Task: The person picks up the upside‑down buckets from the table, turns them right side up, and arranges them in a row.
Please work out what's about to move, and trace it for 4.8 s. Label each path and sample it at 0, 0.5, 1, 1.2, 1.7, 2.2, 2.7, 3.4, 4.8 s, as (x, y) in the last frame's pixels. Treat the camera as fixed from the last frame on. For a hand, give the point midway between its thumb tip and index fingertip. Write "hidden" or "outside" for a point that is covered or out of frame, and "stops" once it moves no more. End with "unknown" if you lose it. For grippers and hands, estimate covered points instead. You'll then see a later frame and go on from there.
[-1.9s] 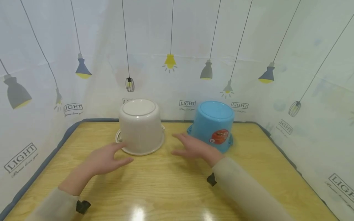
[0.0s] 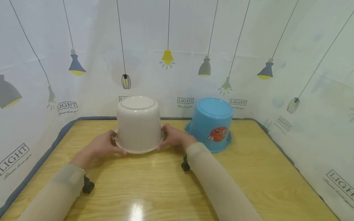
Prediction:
white plastic bucket: (139, 125) (138, 119) (137, 118) (137, 116) (138, 112) (137, 113) (138, 115) stops
left hand: (126, 142) (124, 136) (123, 134) (123, 134) (121, 132) (118, 129) (116, 124) (114, 121) (114, 108)
right hand: (160, 137) (160, 132) (161, 128) (161, 128) (162, 125) (165, 119) (167, 116) (166, 115) (169, 102)

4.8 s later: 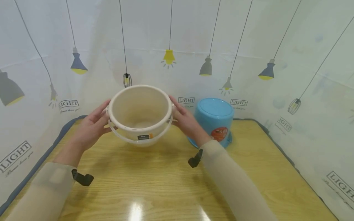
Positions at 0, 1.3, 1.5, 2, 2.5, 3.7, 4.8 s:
left hand: (115, 107) (117, 104) (116, 105) (114, 105) (114, 101) (186, 140) (192, 134)
right hand: (170, 102) (167, 101) (167, 100) (166, 102) (175, 102) (208, 148) (225, 142)

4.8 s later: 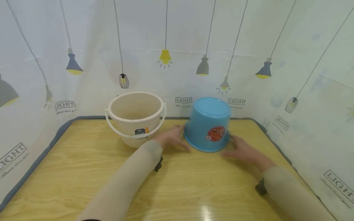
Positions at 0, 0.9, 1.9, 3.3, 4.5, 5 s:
blue plastic bucket: (209, 124) (208, 125) (209, 126) (209, 119) (212, 112) (209, 119)
left hand: (189, 134) (189, 134) (189, 136) (192, 129) (189, 121) (185, 120)
right hand: (223, 141) (218, 142) (217, 142) (224, 135) (233, 125) (232, 124)

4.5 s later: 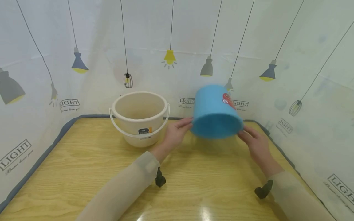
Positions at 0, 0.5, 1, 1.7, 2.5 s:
blue plastic bucket: (216, 113) (213, 120) (213, 124) (216, 124) (216, 121)
left hand: (193, 121) (189, 121) (189, 123) (190, 118) (189, 109)
right hand: (236, 126) (235, 126) (236, 127) (239, 123) (238, 112)

